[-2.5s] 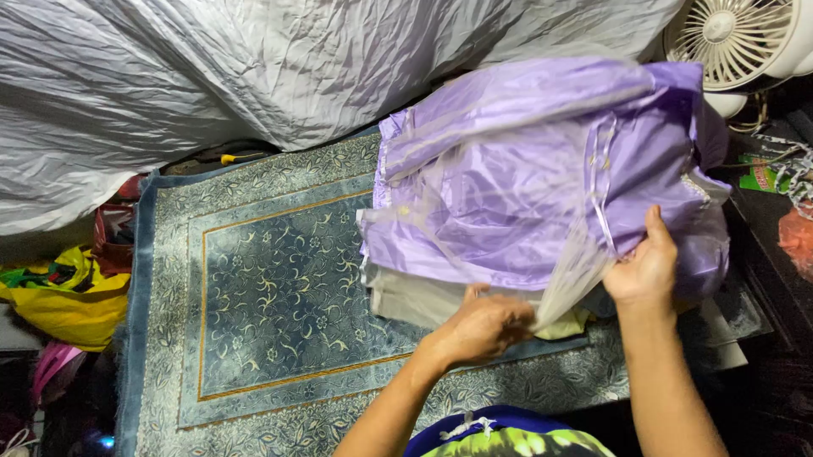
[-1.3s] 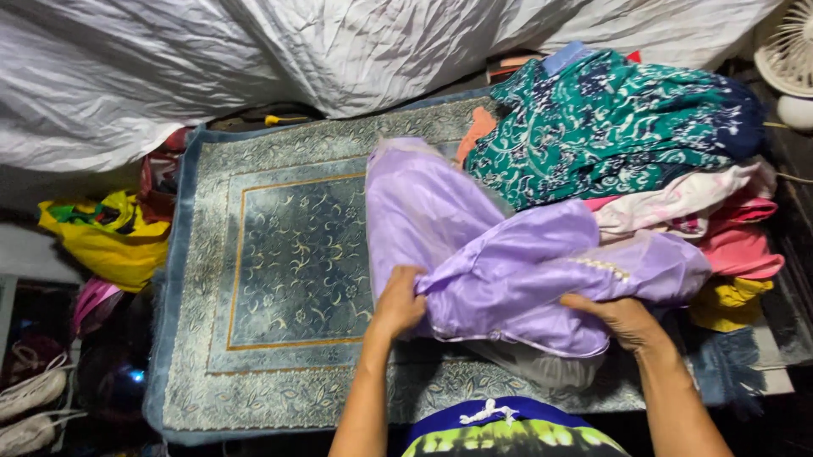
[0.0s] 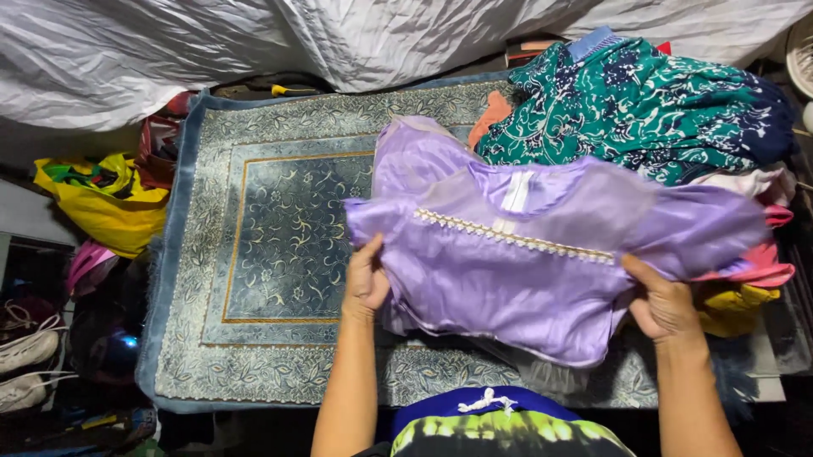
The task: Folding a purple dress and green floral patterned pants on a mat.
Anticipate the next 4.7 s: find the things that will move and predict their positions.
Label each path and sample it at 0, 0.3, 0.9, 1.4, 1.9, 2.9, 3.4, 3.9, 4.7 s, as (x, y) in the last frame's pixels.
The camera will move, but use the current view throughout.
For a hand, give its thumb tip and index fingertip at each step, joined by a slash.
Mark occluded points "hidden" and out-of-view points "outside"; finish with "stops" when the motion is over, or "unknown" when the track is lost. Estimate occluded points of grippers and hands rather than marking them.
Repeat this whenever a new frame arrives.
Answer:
purple satin dress: (502, 248) (499, 253) (484, 251) (476, 247) (447, 244) (311, 235) (340, 231) (260, 228) (340, 271)
left hand: (376, 237)/(377, 226) (406, 253)/(416, 252) (415, 273)/(423, 272) (387, 265)/(399, 256) (342, 253)/(362, 242) (166, 293)/(165, 269) (215, 271)/(261, 258) (103, 272)/(196, 240) (218, 248)/(233, 263)
right hand: (630, 263)/(632, 231) (600, 271)/(606, 239) (582, 305)/(579, 297) (559, 298)/(558, 275) (531, 306)/(526, 281) (388, 196)/(376, 172) (320, 331)/(329, 311) (296, 316)/(318, 252) (354, 208)/(369, 171)

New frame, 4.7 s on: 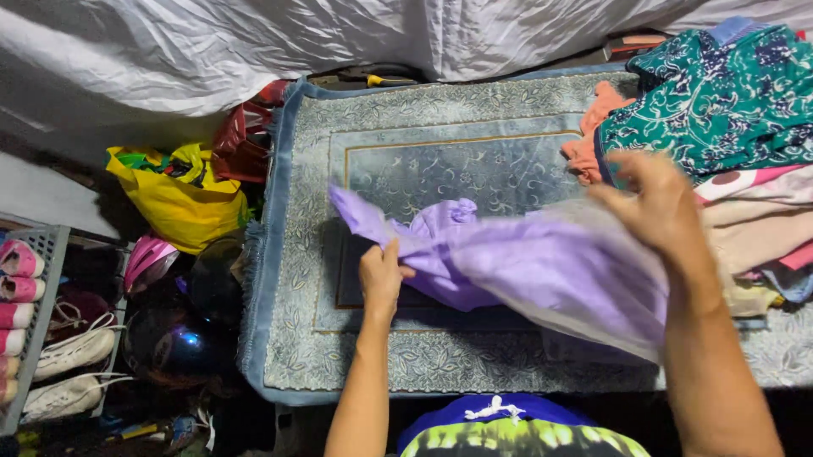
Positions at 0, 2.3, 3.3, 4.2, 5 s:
purple satin dress: (527, 260) (553, 59) (522, 204) (521, 206) (534, 195)
left hand: (391, 236)/(401, 253) (230, 145)/(222, 147) (384, 320)/(373, 305) (336, 248)/(319, 232) (447, 209)/(451, 205)
right hand: (590, 192)/(612, 156) (764, 132)/(747, 113) (560, 296)/(546, 285) (514, 289)/(516, 265) (541, 259)/(539, 253)

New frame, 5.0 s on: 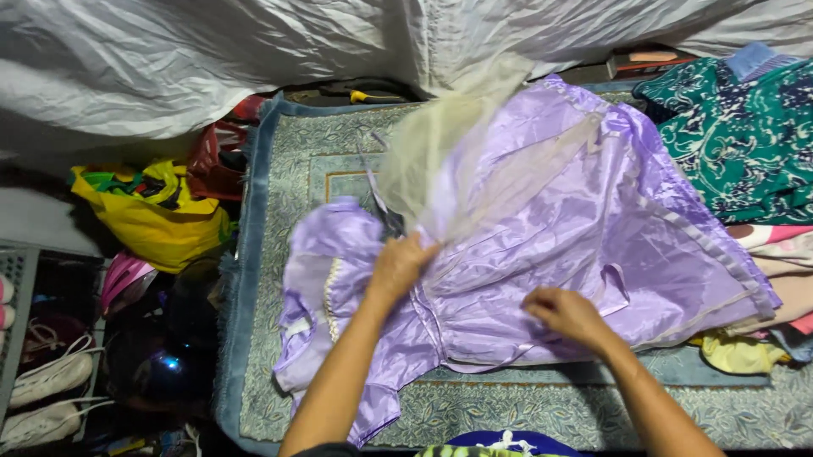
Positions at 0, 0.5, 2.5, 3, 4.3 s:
purple satin dress: (521, 241) (518, 253) hidden (489, 232) (504, 253)
left hand: (427, 255)/(431, 249) (401, 322)/(411, 297) (323, 182)/(301, 158) (419, 277)/(401, 244) (305, 406)/(317, 391)
right hand: (527, 312)/(526, 303) (509, 238)/(505, 194) unknown

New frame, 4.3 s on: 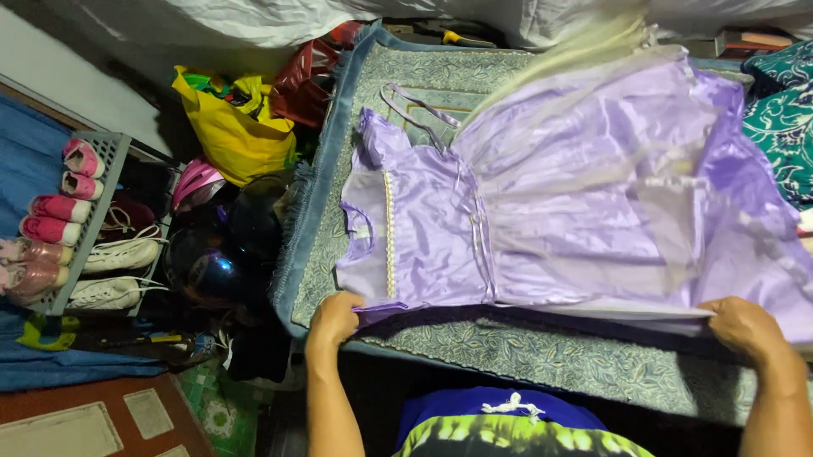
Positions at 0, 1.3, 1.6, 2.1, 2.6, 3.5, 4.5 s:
purple satin dress: (565, 209) (546, 196) (548, 197) (529, 219) (523, 223) (538, 209) (547, 226)
left hand: (352, 314)/(364, 304) (443, 279)/(424, 235) (360, 282)/(362, 257) (367, 266)/(363, 241) (484, 287)/(475, 244) (584, 312)/(594, 278) (475, 254)/(468, 249)
right hand: (720, 315)/(701, 300) (530, 290)/(514, 235) (645, 278)/(635, 242) (629, 293)/(633, 272) (721, 321)/(725, 302) (622, 224)/(598, 229) (763, 316)/(749, 283)

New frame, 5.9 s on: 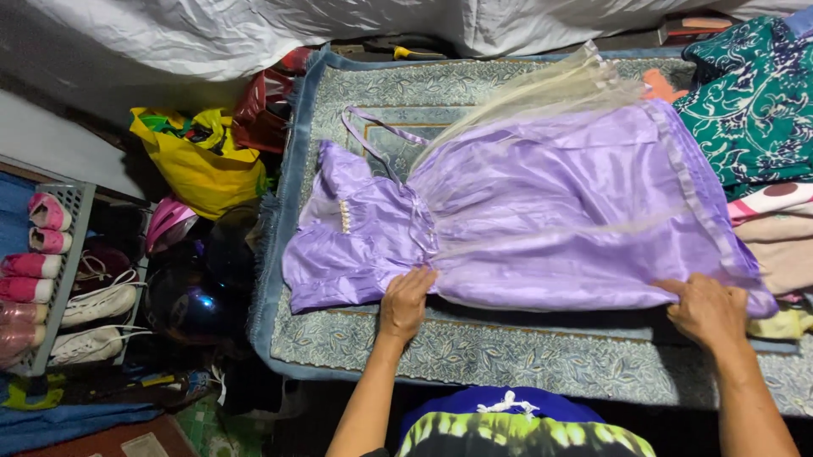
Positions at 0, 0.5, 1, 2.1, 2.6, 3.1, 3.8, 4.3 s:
purple satin dress: (521, 222) (519, 224) (511, 223) (508, 232) (520, 261) (529, 266) (524, 266) (519, 265)
left hand: (423, 291)/(435, 273) (320, 276)/(285, 268) (346, 236)/(336, 212) (364, 214)/(366, 214) (330, 266)/(326, 251) (349, 305)/(351, 288) (324, 306)/(295, 327) (326, 282)/(314, 290)
right hand: (675, 306)/(656, 279) (542, 257)/(554, 217) (508, 258)/(512, 218) (503, 163)/(503, 161) (620, 271)/(615, 248) (560, 278)/(560, 237) (516, 308)/(521, 271) (519, 291)/(524, 262)

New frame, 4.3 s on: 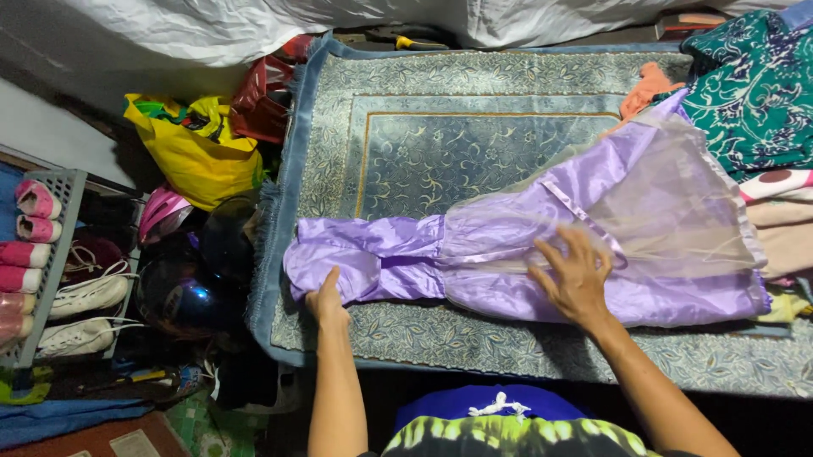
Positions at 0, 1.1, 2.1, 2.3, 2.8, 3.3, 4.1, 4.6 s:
purple satin dress: (527, 251) (496, 263) (497, 265) (493, 266) (495, 264) (493, 262) (487, 267) (487, 266)
left hand: (332, 269)/(319, 277) (431, 250)/(409, 222) (428, 245)/(408, 220) stops
right hand: (531, 275)/(535, 246) (657, 148)/(654, 134) (639, 217)/(651, 200) (649, 223)/(657, 219) (697, 257)/(696, 260) (680, 179)/(673, 173) (632, 145)/(620, 155) (643, 168)/(642, 176)

